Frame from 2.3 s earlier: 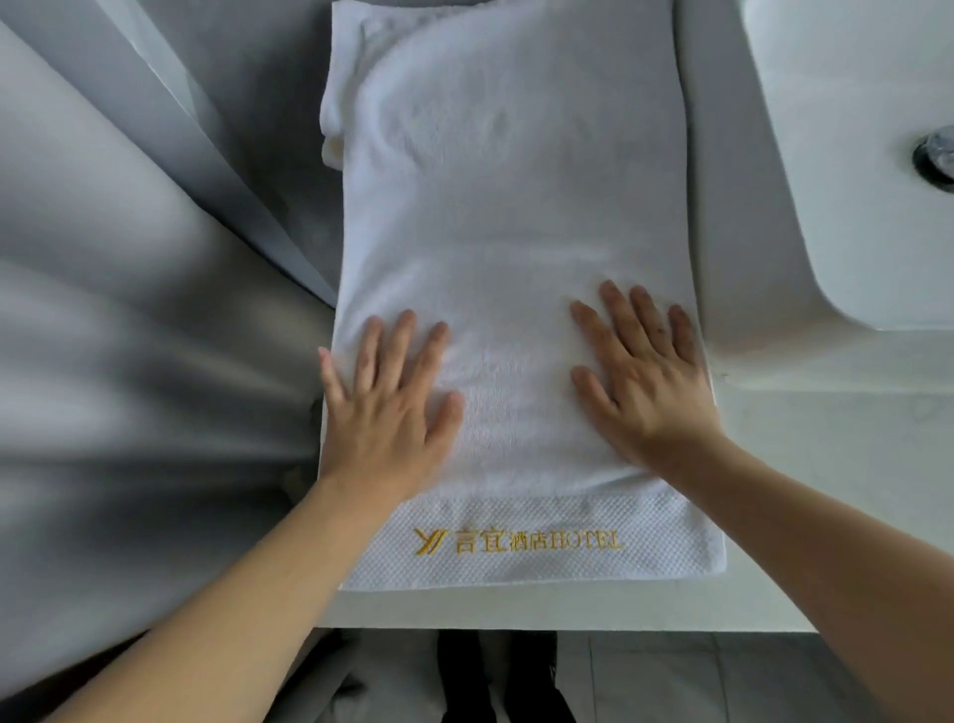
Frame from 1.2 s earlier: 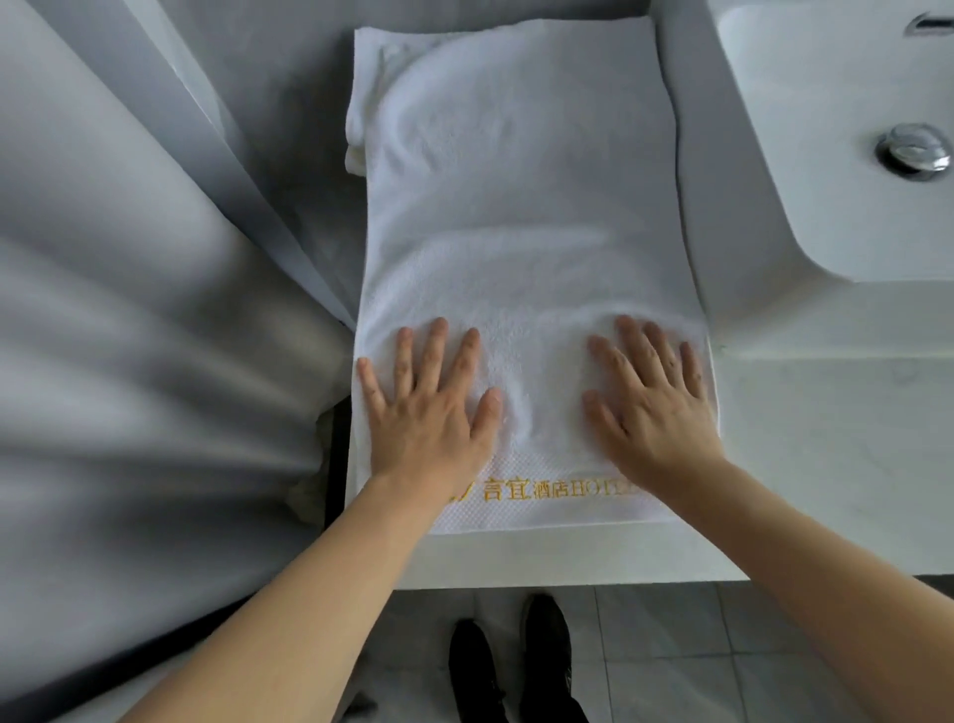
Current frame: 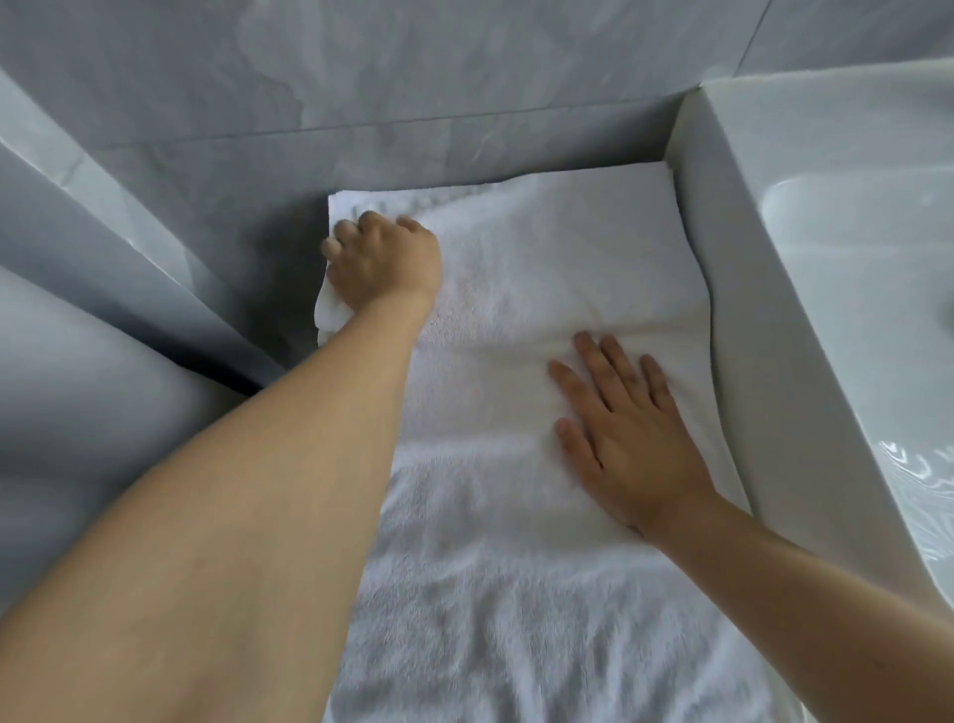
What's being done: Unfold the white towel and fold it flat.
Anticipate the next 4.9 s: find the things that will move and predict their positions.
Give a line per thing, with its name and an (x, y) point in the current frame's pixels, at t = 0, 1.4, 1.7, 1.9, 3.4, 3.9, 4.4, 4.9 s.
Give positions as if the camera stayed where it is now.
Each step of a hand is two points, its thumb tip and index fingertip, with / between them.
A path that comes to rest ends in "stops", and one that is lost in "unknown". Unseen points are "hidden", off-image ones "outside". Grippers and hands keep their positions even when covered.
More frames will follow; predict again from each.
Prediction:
white hotel towel: (529, 440) (527, 480) (524, 506) (532, 531) (542, 415) (525, 320) (538, 323) (538, 330)
left hand: (397, 217)/(366, 223) (519, 573)/(493, 586) outside/(490, 703) outside/(499, 689) (381, 382)/(371, 394) (355, 189)/(351, 191) (369, 187)/(359, 189) (383, 192)/(370, 210)
right hand: (566, 414)/(560, 360) (574, 414)/(565, 365) (586, 527)/(576, 508) outside (714, 357)/(693, 335) (681, 165)/(673, 141) (640, 149)/(639, 142) (554, 194)/(555, 169)

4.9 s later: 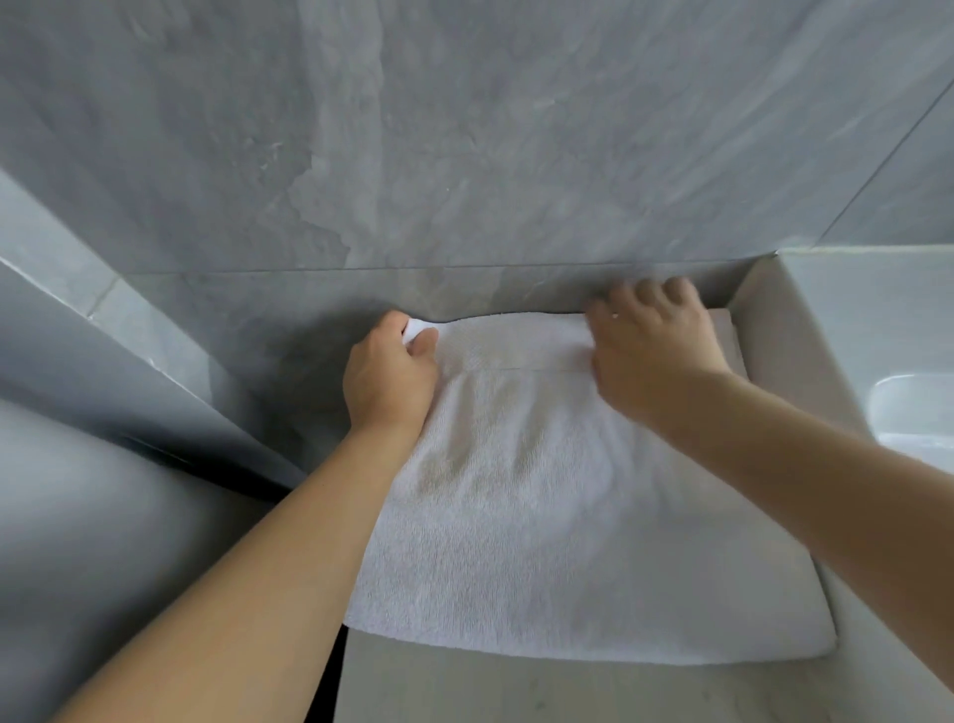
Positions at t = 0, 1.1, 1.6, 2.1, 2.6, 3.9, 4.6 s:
white hotel towel: (581, 484) (575, 482) (585, 481) (576, 482) (576, 473) (571, 444) (574, 396)
left hand: (423, 326)/(407, 346) (395, 370)/(390, 403) (407, 407)/(381, 443) (383, 462)/(369, 503) (525, 500)/(516, 434) (401, 520)/(412, 532) (391, 334)/(390, 349)
right hand: (607, 344)/(608, 315) (559, 394)/(534, 355) (560, 392)/(534, 352) (568, 392)/(553, 355) (655, 467)/(657, 413) (736, 516)/(712, 494) (719, 333)/(707, 317)

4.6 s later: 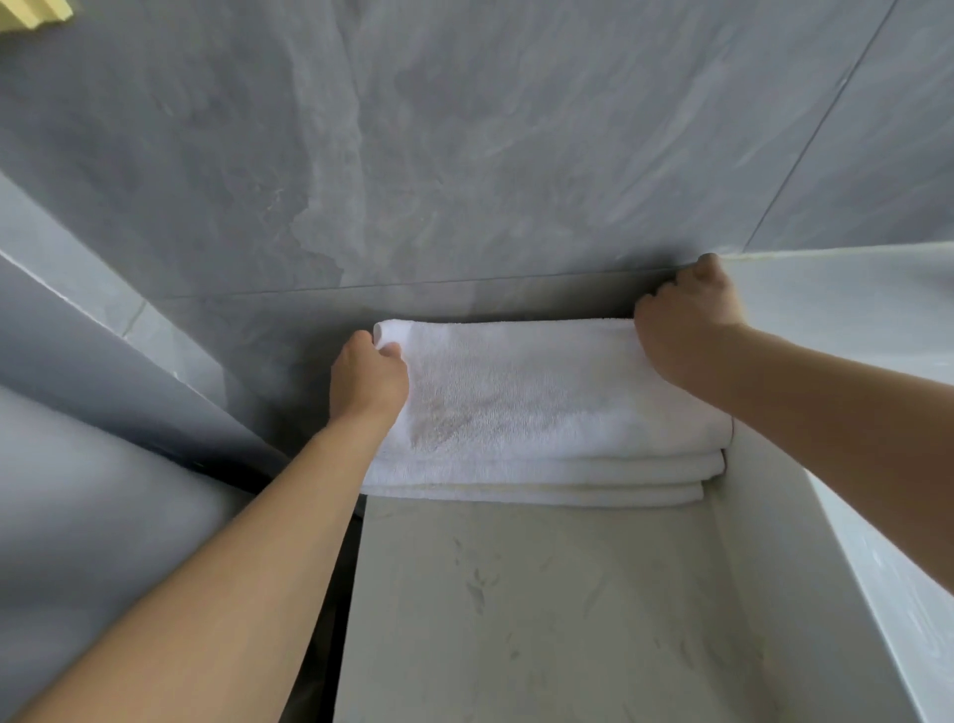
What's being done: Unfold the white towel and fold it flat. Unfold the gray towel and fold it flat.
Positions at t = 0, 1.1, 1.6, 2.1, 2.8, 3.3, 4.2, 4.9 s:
white hotel towel: (544, 391) (539, 398) (535, 399) (529, 373) stops
left hand: (382, 342)/(382, 356) (508, 384)/(480, 330) (477, 390)/(436, 338) (512, 563)/(482, 502) (545, 647)/(524, 565) (544, 634)/(523, 551) outside outside
right hand: (666, 331)/(658, 317) (587, 378)/(589, 332) (596, 381)/(596, 335) (622, 581)/(630, 511) (641, 657)/(643, 573) (638, 654)/(639, 563) outside outside

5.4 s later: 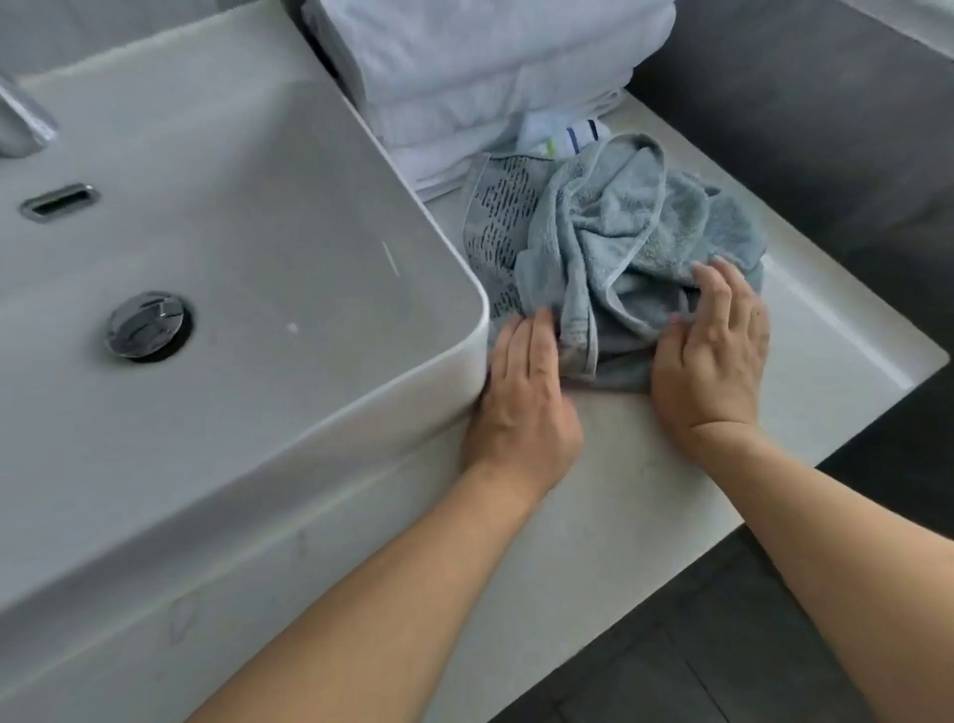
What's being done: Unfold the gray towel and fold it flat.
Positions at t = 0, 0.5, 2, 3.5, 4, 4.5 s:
gray patterned towel: (619, 253) (606, 276) (546, 389) (462, 492) outside outside
left hand: (558, 387)/(541, 316) (586, 362)/(555, 362) (636, 388)/(537, 325) (447, 589)/(410, 551) outside outside
right hand: (680, 316)/(699, 267) (678, 272)/(694, 256) (681, 269)/(674, 238) (479, 574)/(486, 488) outside outside

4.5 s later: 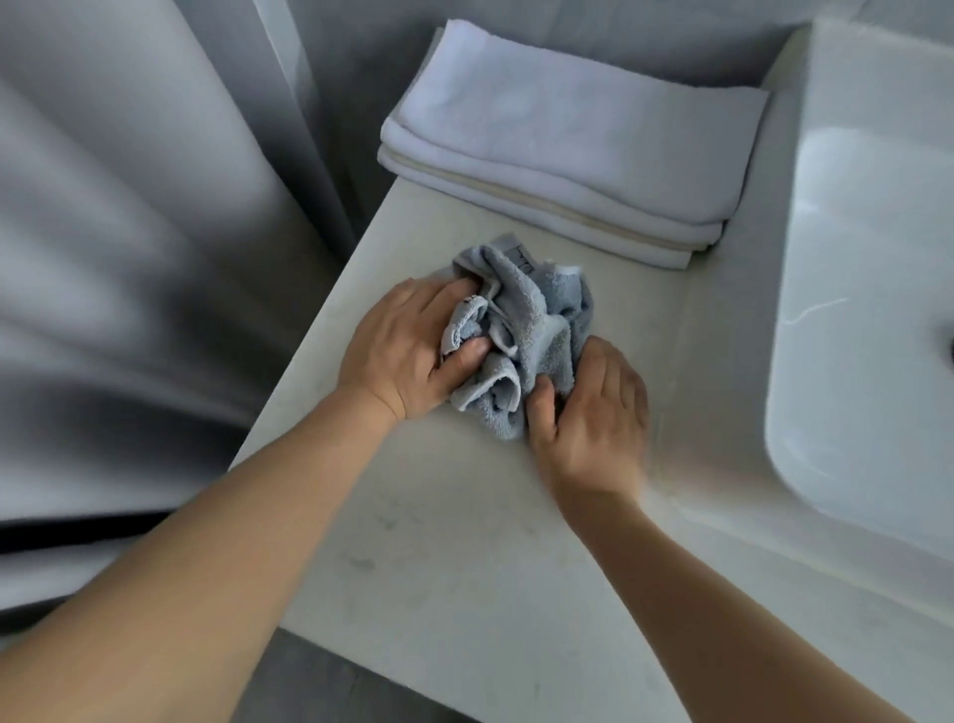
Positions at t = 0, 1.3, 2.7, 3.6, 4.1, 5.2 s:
gray patterned towel: (511, 331) (483, 376) (494, 425) (544, 228) (533, 271) (544, 270)
left hand: (485, 332)/(470, 293) (461, 323)/(454, 317) (387, 291)/(394, 287) outside (463, 56)/(457, 55) (451, 88)/(439, 35)
right hand: (553, 375)/(584, 351) (627, 296)/(579, 340) (656, 231)/(626, 260) (805, 51)/(789, 76) (582, 125)/(611, 96) (592, 126)/(619, 96)

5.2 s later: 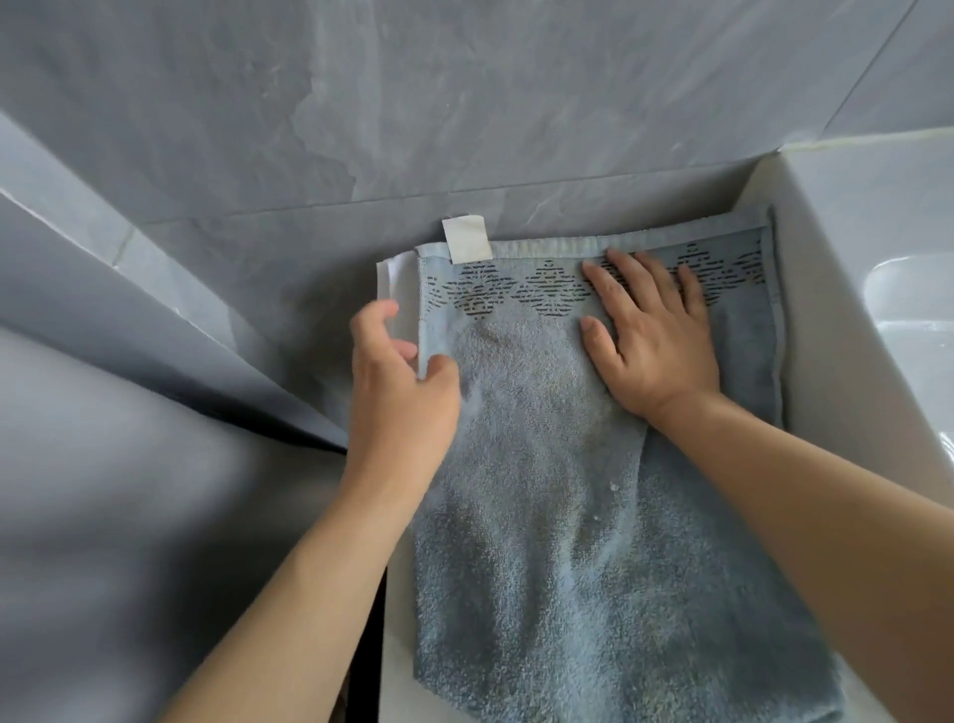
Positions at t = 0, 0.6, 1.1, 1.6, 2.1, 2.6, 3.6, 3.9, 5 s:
gray patterned towel: (604, 477) (600, 489) (590, 480) (600, 485) (582, 519) (597, 515) (630, 585) (633, 598) (615, 665)
left hand: (435, 351)/(401, 302) (447, 457)/(440, 490) (468, 463)/(457, 483) (514, 698)/(528, 561) (485, 675)/(474, 657) (483, 649)/(457, 572) outside/(505, 715) outside outside
right hand: (591, 313)/(597, 263) (590, 315)/(593, 267) (625, 510)/(609, 446) (625, 502)/(633, 422) (624, 507)/(637, 416) (616, 503)/(629, 416) outside/(715, 706) outside/(774, 717) outside

